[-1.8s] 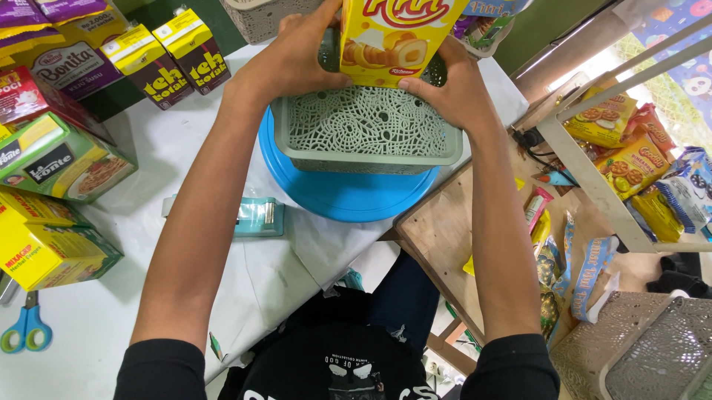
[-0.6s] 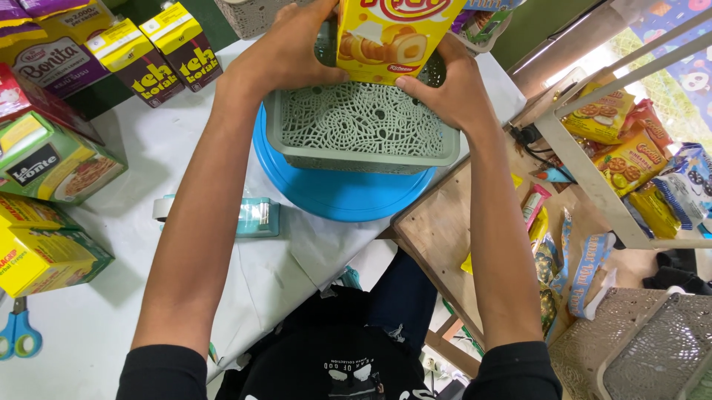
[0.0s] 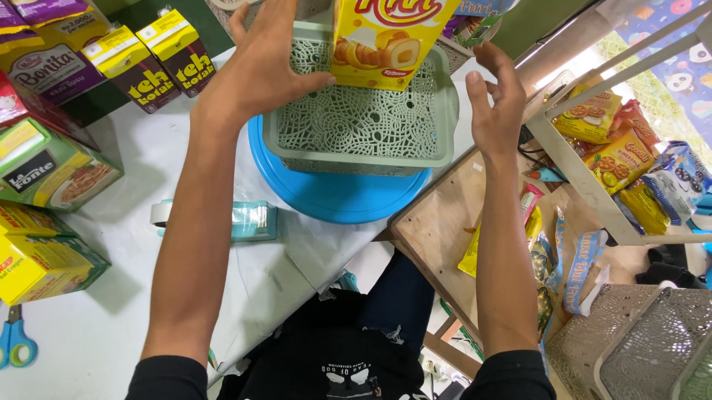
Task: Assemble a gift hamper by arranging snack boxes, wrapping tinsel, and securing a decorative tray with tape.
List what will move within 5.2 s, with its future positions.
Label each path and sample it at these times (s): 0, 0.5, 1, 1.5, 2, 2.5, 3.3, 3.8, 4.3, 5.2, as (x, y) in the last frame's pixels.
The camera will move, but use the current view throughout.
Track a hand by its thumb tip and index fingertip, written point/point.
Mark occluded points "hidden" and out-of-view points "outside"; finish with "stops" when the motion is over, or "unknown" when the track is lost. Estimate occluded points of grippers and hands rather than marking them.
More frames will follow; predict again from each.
yellow Ahh snack box: (387, 40) (387, 40) (387, 40) (391, 36) (389, 37) (387, 42) (384, 51) (393, 59) (440, 80) (413, 87)
left hand: (331, 78)/outside (280, 171)/(287, 142) (294, 169)/(289, 126) (295, 170)/(295, 138) (294, 173)/(293, 148) (295, 176)/(293, 150) (284, 165)/(276, 128) (278, 161)/(275, 128) (286, 164)/(282, 129) (288, 163)/(288, 129)
right hand: (472, 75)/(480, 45) (436, 164)/(436, 147) (453, 101)/(485, 52) (386, 87)/(411, 50) (387, 85)/(413, 40) (386, 85)/(415, 44) (455, 182)/(451, 148) (416, 210)/(418, 187) (440, 206)/(426, 189) (404, 208)/(408, 191)

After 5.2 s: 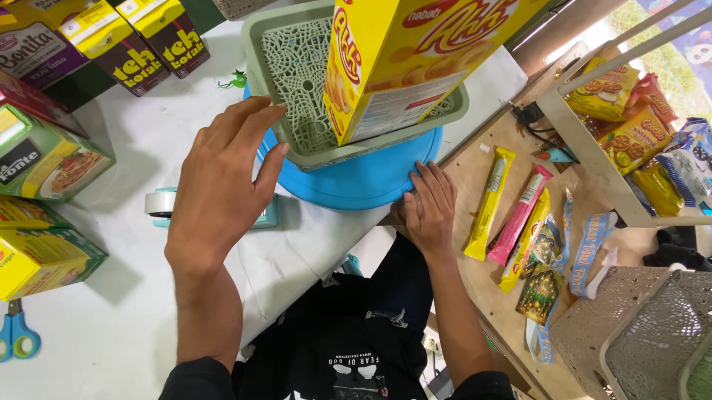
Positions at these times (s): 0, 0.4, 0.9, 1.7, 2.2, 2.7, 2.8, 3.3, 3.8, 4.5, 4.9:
yellow Ahh snack box: (417, 61) (397, 84) stops
strip of clear tape: hidden hidden hidden hidden hidden hidden hidden (250, 202) (260, 201) (269, 203) (274, 202)
left hand: (283, 147)/(282, 109) (266, 147)/(264, 109) (229, 169)/(233, 164) (243, 192)/(243, 199) (244, 193)/(243, 202) (245, 193)/(243, 201) (242, 195)/(244, 191) (199, 203)/(209, 185) (206, 201)/(218, 181) (223, 200)/(224, 182) (256, 197)/(252, 179)
right hand: (407, 192)/(410, 174) (405, 193)/(409, 175) (388, 207)/(391, 194) (266, 221)/(271, 191) (277, 209)/(271, 191) (263, 199)/(261, 203) (264, 200)/(261, 206) (263, 205)/(264, 212) (271, 201)/(268, 208) (283, 200)/(280, 208) (283, 197)/(280, 207)

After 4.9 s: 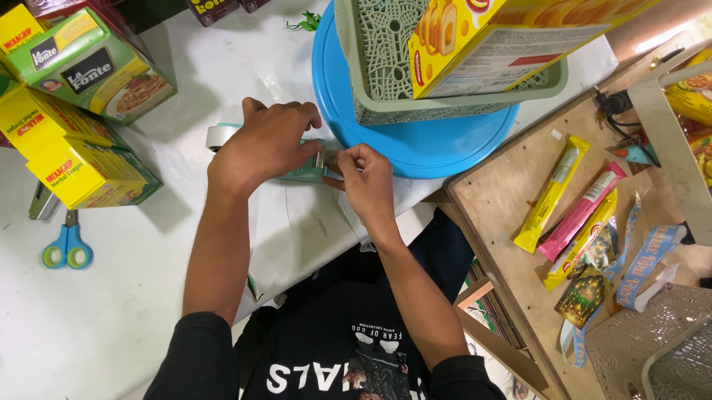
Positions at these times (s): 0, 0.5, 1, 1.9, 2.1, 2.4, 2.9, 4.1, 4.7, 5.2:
yellow Ahh snack box: (510, 40) (510, 40) (510, 40) (510, 40) (510, 40) (510, 40) (510, 40) (510, 40) (532, 25) (528, 27)
strip of clear tape: (330, 157) (332, 155) (331, 153) (331, 154) (332, 158) (347, 166) (403, 163) (412, 145) (480, 95) (469, 94)
left hand: (314, 148)/(312, 129) (314, 147)/(314, 140) (321, 173)/(314, 146) (320, 176)/(315, 143) (319, 177)/(314, 144) (327, 166)/(320, 139) (391, 158)/(395, 151) (391, 134)/(397, 134) (462, 86)/outside (457, 82)/outside
right hand: (341, 153)/(336, 163) (334, 152)/(329, 166) (334, 150)/(328, 166) (330, 154)/(326, 171) (332, 163)/(327, 177) (358, 168)/(346, 179) (425, 160)/(400, 171) (430, 149)/(428, 150) (497, 100)/(501, 101) (480, 101)/(485, 102)

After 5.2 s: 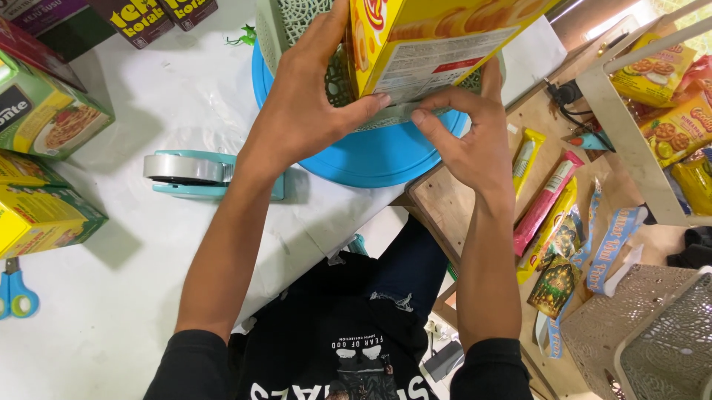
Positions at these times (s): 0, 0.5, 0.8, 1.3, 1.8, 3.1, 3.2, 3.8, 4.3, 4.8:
yellow Ahh snack box: (437, 40) (436, 45) (435, 47) (434, 48) (433, 50) (433, 53) (433, 53) (453, 51) (474, 60) (378, 43)
strip of clear tape: (402, 106) (403, 104) (401, 105) (400, 105) (397, 104) (397, 104) (397, 104) (399, 103) (411, 103) (422, 104)
left hand: (388, 95)/outside (389, 93)/(373, 13) (389, 94)/(372, 7) (385, 93)/(371, 15) (385, 93)/(373, 19) (388, 95)/(373, 22) (388, 96)/(372, 23) (391, 96)/(361, 23) (390, 95)/(354, 20) (370, 69)/(326, 13)
right hand: (415, 111)/(422, 111) (418, 105)/(425, 106) (414, 106)/(421, 106) (412, 103)/(419, 101) (409, 102)/(415, 100) (409, 101)/(416, 95) (410, 102)/(421, 99) (411, 100)/(416, 94) (411, 94)/(417, 76) (432, 102)/(437, 101)

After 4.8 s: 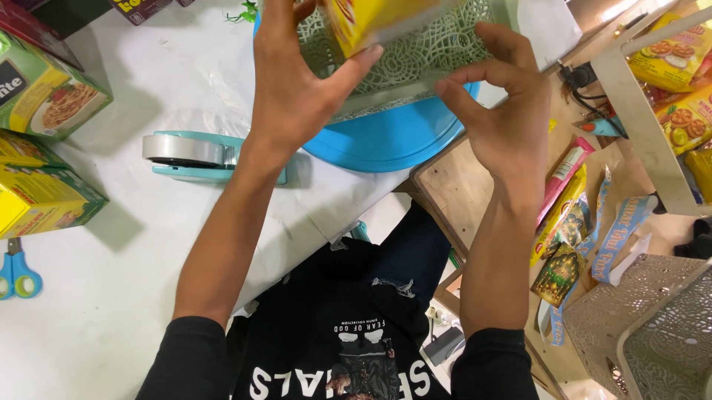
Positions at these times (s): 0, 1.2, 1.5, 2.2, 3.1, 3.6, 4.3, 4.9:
yellow Ahh snack box: (384, 17) (382, 17) (382, 17) (383, 15) (392, 9) outside outside outside
strip of clear tape: (429, 83) (415, 82) (414, 82) (413, 80) (412, 80) (417, 68) stops
left hand: (375, 45)/outside (380, 36)/outside (381, 37)/outside (380, 36)/outside (381, 35)/outside (383, 35)/outside (392, 39)/outside (396, 46)/outside
right hand: (440, 81)/(445, 80) (423, 84)/(429, 81) (425, 80)/(430, 78) (422, 80)/(428, 77) (422, 85)/(442, 56) (430, 68)/(435, 48) (416, 69)/(416, 64) (420, 73)/(423, 75)

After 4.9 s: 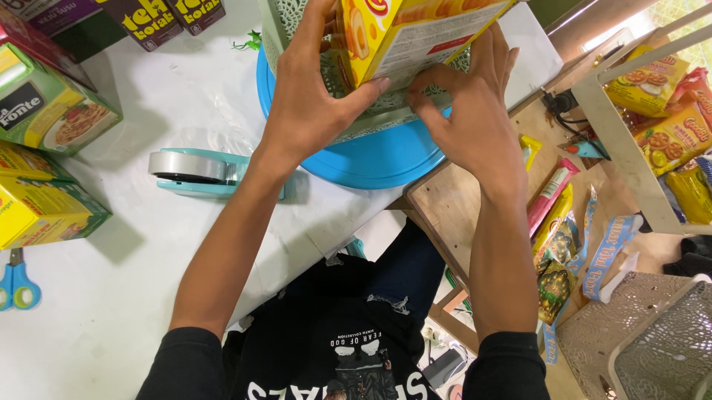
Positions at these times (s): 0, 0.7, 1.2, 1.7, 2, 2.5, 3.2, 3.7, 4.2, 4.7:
yellow Ahh snack box: (414, 36) (413, 40) (421, 46) (426, 52) (426, 54) (425, 55) (429, 56) (444, 37) (442, 39) (448, 46)
green lattice tray: (378, 59) (378, 59) (378, 59) (378, 59) (378, 59) (378, 59) (378, 59) (378, 59) (361, 49) (373, 55)
strip of clear tape: (404, 96) (402, 96) (405, 103) (406, 105) (405, 105) (401, 106) (397, 106) (394, 103) (396, 103) (395, 115)
left hand: (388, 75)/outside (389, 76)/(355, 9) (390, 84)/(362, 20) (396, 93)/(364, 25) (394, 98)/(361, 24) (388, 97)/(360, 32) (388, 98)/(367, 25) (386, 98)/outside (376, 96)/outside (386, 124)/outside
right hand: (411, 98)/(413, 100) (414, 96)/(412, 98) (415, 100)/(419, 100) (418, 95)/(421, 97) (417, 98)/(421, 99) (413, 96)/(420, 98) (407, 93)/(435, 102) (405, 98)/(487, 75) (418, 92)/(459, 41) (397, 121)/(462, 45)

